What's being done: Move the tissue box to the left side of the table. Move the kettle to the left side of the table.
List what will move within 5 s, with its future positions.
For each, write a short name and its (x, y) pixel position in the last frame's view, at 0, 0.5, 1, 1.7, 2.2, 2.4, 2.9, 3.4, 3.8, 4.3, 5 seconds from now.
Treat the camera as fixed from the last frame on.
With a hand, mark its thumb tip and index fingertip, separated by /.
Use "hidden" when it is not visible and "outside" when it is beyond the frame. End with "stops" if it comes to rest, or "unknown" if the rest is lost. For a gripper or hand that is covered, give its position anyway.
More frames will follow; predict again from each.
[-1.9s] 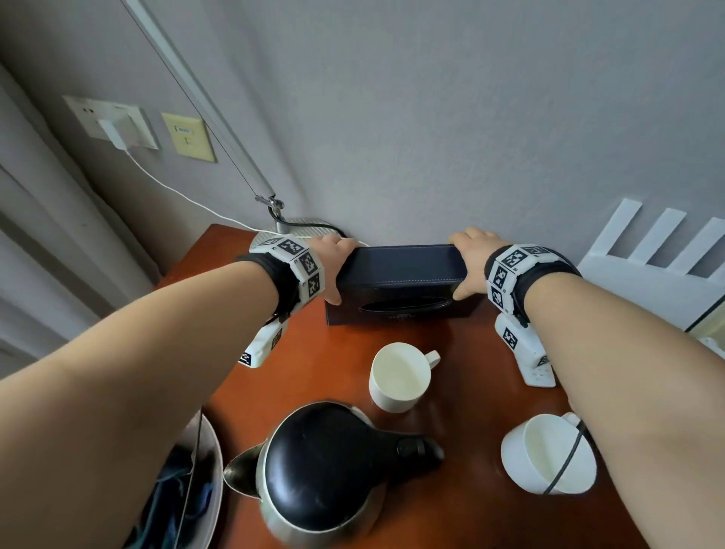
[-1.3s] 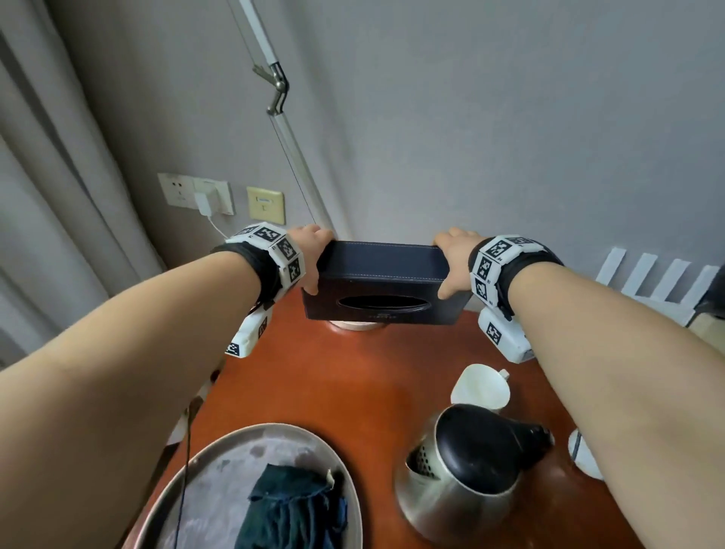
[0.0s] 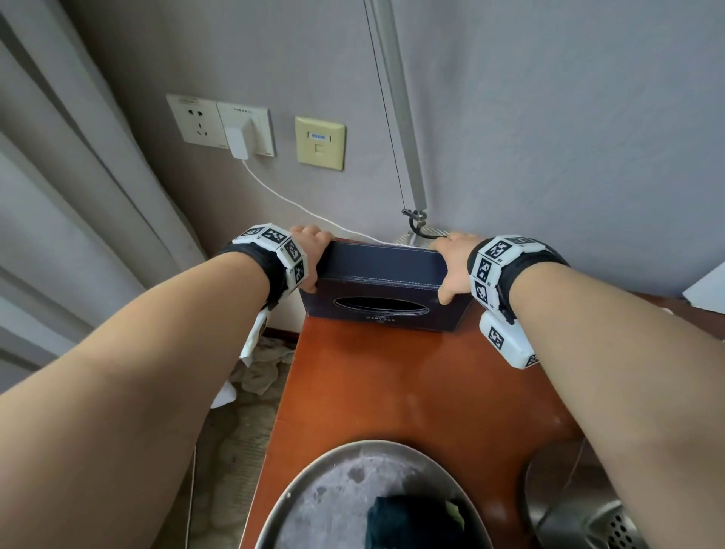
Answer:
dark blue tissue box: (383, 285) (387, 297) (389, 297) (396, 294) stops
steel kettle with black lid: (583, 504) (583, 504) (583, 504) (583, 504) (583, 504) (583, 504) (594, 495) (607, 473) (492, 415) (342, 347) (340, 350)
left hand: (313, 290)/(326, 238) (322, 296)/(334, 246) (334, 299)/(338, 247) (491, 344)/(486, 273) outside/(675, 451) outside/(678, 442) outside/(599, 454) outside/(632, 427) (506, 512)/(507, 366) (297, 384)/(295, 303) (296, 368)/(294, 303)
right hand: (440, 302)/(433, 249) (447, 318)/(444, 270) (445, 316)/(444, 261) (605, 299)/(596, 239) outside/(723, 445) outside/(693, 469) outside/(695, 461) outside (636, 454)/(604, 387) (396, 362)/(398, 318) (387, 356)/(391, 317)

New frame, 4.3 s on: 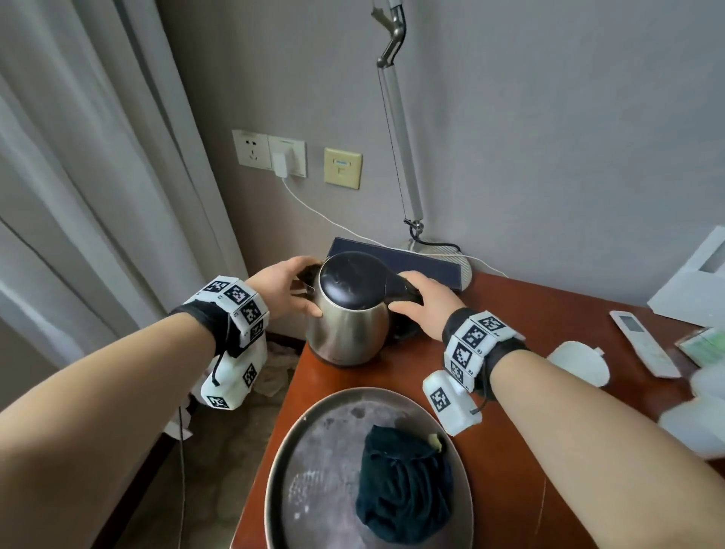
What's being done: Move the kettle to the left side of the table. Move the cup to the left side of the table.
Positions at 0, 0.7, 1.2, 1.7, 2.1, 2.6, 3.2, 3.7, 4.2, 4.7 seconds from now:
white cup: (570, 360) (570, 360) (570, 360) (570, 360) (570, 360) (578, 371) (567, 371) (477, 346) (455, 344) (447, 339)
white cup: (578, 364) (578, 364) (578, 364) (578, 364) (578, 364) (682, 425) (660, 425) (527, 348) (483, 344) (475, 338)
left hand: (320, 315)/(321, 264) (318, 312)/(319, 271) (325, 315)/(306, 252) (477, 371)/(457, 291) (591, 430)/(571, 353) (628, 399)/(602, 337) (602, 386)/(590, 347) (512, 357)/(488, 314) (480, 353)/(456, 318) (460, 350)/(447, 314)
right hand: (389, 303)/(393, 278) (384, 307)/(389, 284) (399, 309)/(409, 285) (542, 376)/(531, 324) outside/(721, 383) outside/(722, 386) (723, 449)/(680, 389) (573, 363)/(553, 313) (506, 355)/(499, 311) (505, 354)/(492, 303)

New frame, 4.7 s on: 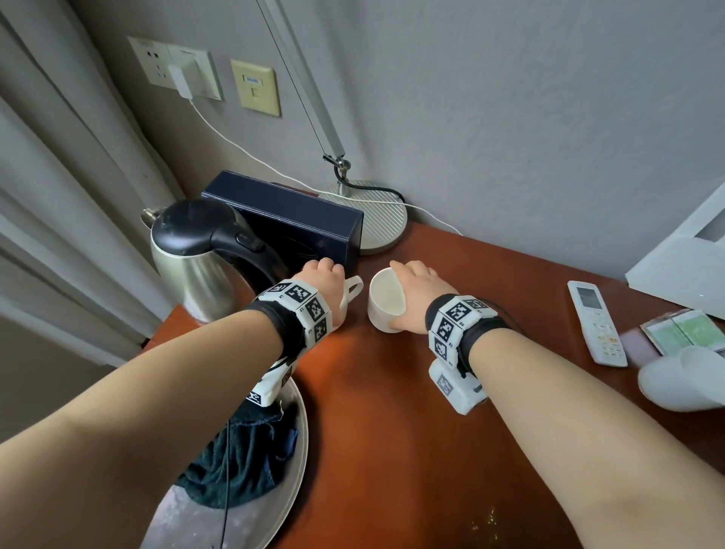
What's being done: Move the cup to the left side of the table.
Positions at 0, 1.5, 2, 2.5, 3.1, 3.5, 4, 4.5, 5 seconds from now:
white cup: (343, 299) (321, 293) stops
white cup: (683, 379) (683, 379) (683, 379) (702, 385) (718, 405) (668, 405) (507, 394) (370, 364) (337, 355)
white cup: outside outside outside outside outside outside (637, 426) (455, 391) (396, 371)
left hand: (336, 312)/(336, 270) (653, 448)/(661, 367) outside outside/(718, 343) outside (711, 451)/(676, 358) (538, 436)/(510, 346) (385, 400)/(373, 326) (344, 379)/(345, 315)
right hand: (388, 322)/(392, 260) outside outside outside outside outside (626, 461)/(664, 367) (439, 420)/(474, 339) (383, 397)/(407, 344)

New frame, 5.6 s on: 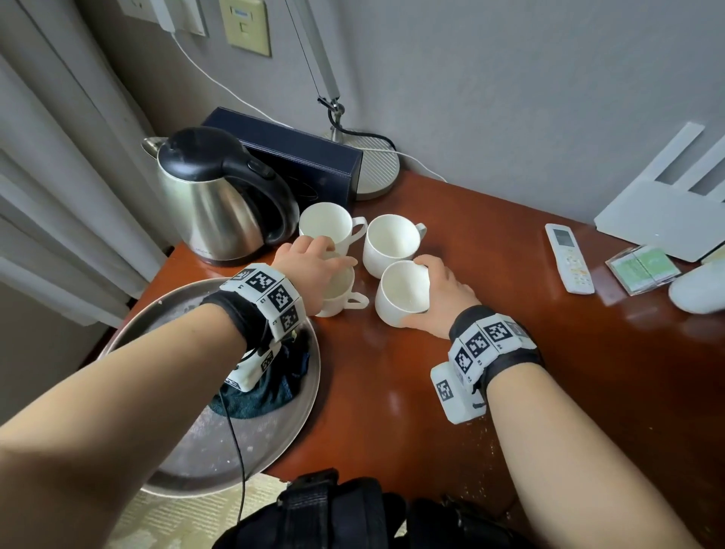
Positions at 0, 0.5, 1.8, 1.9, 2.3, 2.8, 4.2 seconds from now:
white cup: (698, 289) (698, 289) (698, 289) (698, 289) (711, 292) (718, 297) (463, 163)
white cup: hidden hidden outside outside outside outside (541, 216)
left hand: (320, 297)/(357, 253) (335, 299)/(350, 249) outside outside outside outside (475, 180)/(500, 128)
right hand: (396, 316)/(414, 261) (394, 318)/(410, 255) outside outside outside outside (547, 240)/(559, 166)

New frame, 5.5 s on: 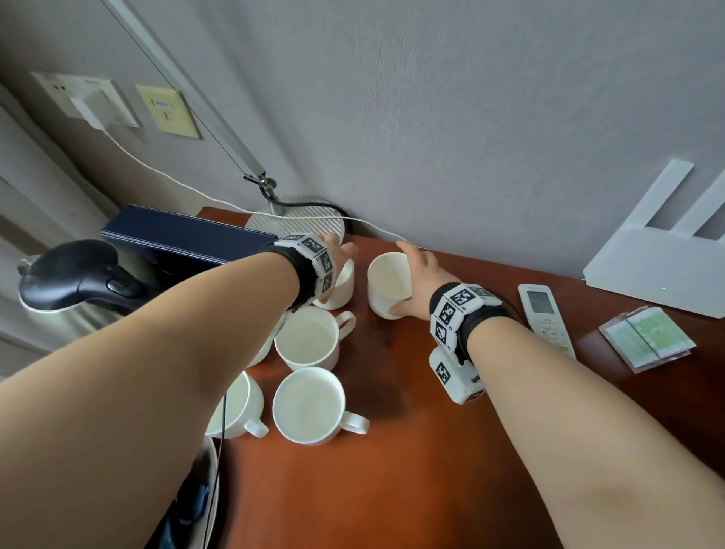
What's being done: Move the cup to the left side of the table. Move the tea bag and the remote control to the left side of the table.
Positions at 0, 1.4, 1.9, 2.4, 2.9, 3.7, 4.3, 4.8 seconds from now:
white remote control: (546, 319) (546, 319) (546, 319) (546, 319) (546, 319) (546, 319) (496, 345) (415, 356)
clear holder of green tea bags: (646, 337) (646, 337) (646, 337) (646, 337) (646, 337) (639, 333) (567, 330) (468, 319)
left hand: (312, 304)/(345, 260) (349, 338)/(348, 244) (214, 479)/(210, 345) (90, 495)/(99, 385) (497, 454)/(503, 364) (585, 368)/(550, 321) (488, 408)/(473, 351) (413, 406)/(390, 344)
right hand: (392, 311)/(401, 243) (413, 355)/(433, 238) (251, 520)/(244, 356) (115, 517)/(124, 395) (551, 431)/(574, 347) (630, 364)/(656, 309) (564, 342)/(576, 294) (476, 336)/(476, 295)

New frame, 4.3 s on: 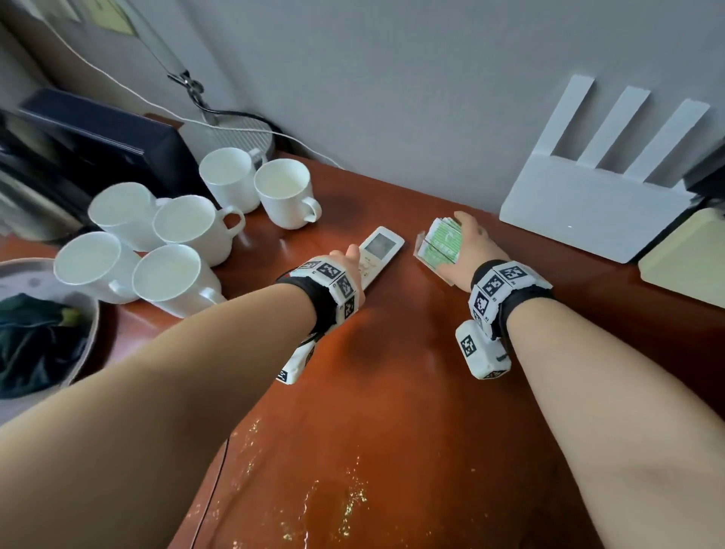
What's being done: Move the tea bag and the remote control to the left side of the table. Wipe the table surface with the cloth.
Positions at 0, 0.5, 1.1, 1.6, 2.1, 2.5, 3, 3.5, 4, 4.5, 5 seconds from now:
white remote control: (375, 256) (293, 257) (293, 247) (297, 245) (296, 244) (280, 255) (258, 270) (258, 270) (258, 270) (258, 270) hidden
clear holder of green tea bags: (439, 246) (356, 231) (338, 184) (334, 178) (316, 165) (313, 157) stops
dark green cloth: (36, 343) (36, 343) (36, 343) (36, 343) (36, 343) (36, 343) (36, 343) (36, 343) (21, 351) outside outside
left hand: (347, 307)/(353, 260) (279, 298)/(271, 243) (280, 284)/(281, 247) (278, 274)/(294, 248) (279, 273)/(292, 248) (291, 256)/(294, 236) (136, 228)/(152, 172) outside outside outside outside
right hand: (429, 253)/(457, 212) (355, 245)/(366, 208) (339, 199)/(353, 176) (333, 193)/(349, 174) (332, 179)/(339, 147) (348, 166)/(360, 118) (177, 156)/(185, 63) outside outside/(41, 335) outside outside

